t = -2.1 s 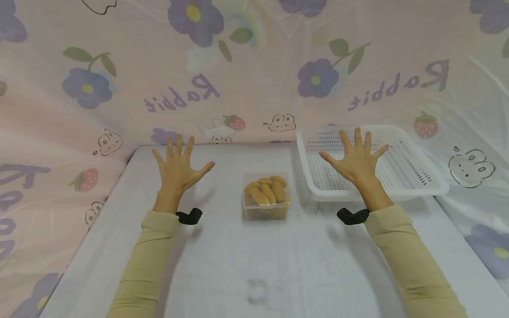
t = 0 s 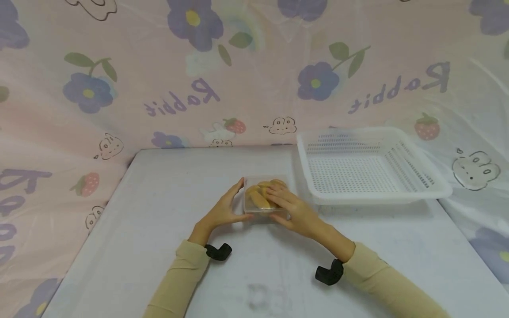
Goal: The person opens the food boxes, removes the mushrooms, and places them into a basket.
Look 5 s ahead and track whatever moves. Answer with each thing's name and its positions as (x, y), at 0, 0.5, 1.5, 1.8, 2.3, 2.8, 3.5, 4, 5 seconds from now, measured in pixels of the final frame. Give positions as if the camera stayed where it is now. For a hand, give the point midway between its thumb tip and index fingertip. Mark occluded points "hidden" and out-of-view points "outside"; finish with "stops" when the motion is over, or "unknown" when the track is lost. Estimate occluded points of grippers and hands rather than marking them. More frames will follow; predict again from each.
clear hinged food box lid: (266, 193) (261, 193) (259, 192) (259, 193) (260, 190) (259, 185) (259, 181) (258, 176) (258, 166)
right hand: (271, 207) (264, 208) (261, 206) (261, 206) (259, 203) (262, 194) (284, 204) (284, 192) (282, 168)

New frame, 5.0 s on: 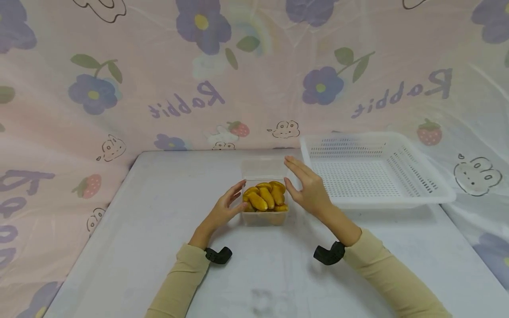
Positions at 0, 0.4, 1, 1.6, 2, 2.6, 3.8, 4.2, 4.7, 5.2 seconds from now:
right hand: (288, 171) (287, 164) (283, 154) (281, 151) (281, 151) (281, 159) (262, 206) (262, 205) stops

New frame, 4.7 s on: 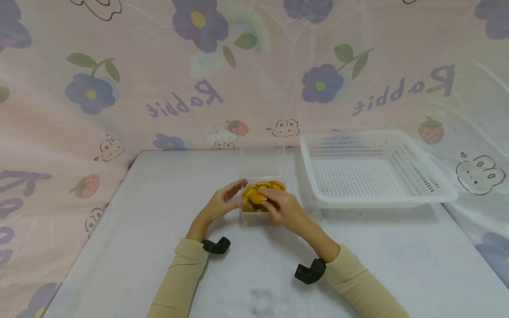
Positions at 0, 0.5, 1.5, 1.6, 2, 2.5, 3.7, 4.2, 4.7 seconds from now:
yellow mushroom: (255, 195) (255, 195) (257, 190) (259, 189) (266, 184) (289, 174) (337, 175) (347, 193) (347, 193)
right hand: (262, 199) (260, 200) (265, 198) (267, 197) (276, 193) (300, 179) (350, 171) (345, 173) (325, 181)

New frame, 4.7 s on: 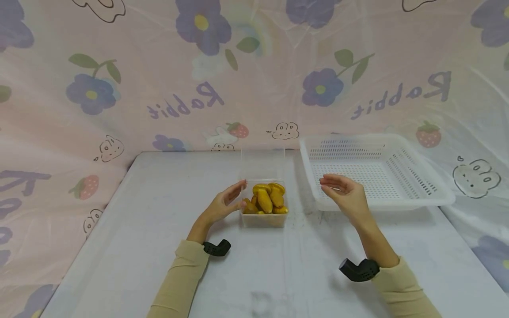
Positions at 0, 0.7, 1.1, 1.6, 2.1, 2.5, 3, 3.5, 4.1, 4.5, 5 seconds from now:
yellow mushroom: (263, 198) (263, 198) (263, 198) (263, 198) (264, 196) (265, 194) (268, 187) (282, 178) (311, 167) (329, 170) (321, 185)
right hand: (325, 183) (295, 190) (282, 191) (269, 188) (265, 195) (267, 193) (271, 187) (288, 178) (317, 165) (335, 166) (336, 168)

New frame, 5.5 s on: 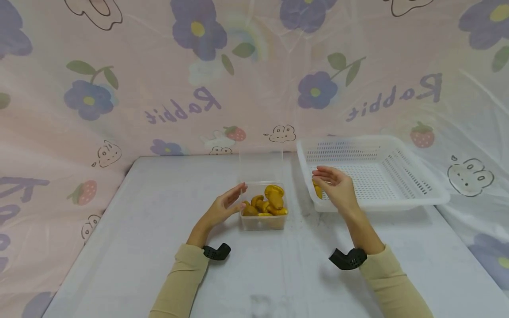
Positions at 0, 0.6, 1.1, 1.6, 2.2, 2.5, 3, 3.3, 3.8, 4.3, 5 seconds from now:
yellow mushroom: (274, 196) (274, 196) (274, 196) (274, 196) (274, 195) (273, 194) (274, 193) (272, 187) (268, 193) (269, 191) (286, 174)
right hand: (317, 173) (291, 191) (281, 198) (278, 202) (278, 201) (279, 200) (280, 200) (281, 197) (276, 201) (278, 200) (297, 181)

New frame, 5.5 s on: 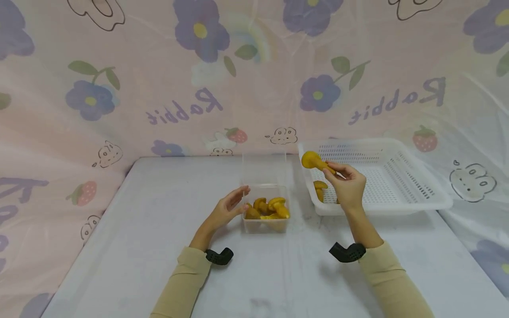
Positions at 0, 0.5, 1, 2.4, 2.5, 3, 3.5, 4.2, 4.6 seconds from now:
yellow mushroom: (316, 162) (330, 161) (328, 163) hidden hidden (336, 181) stops
right hand: (330, 167) (343, 162) (339, 163) (324, 169) (321, 170) (305, 181) (295, 194) (287, 211) (286, 204)

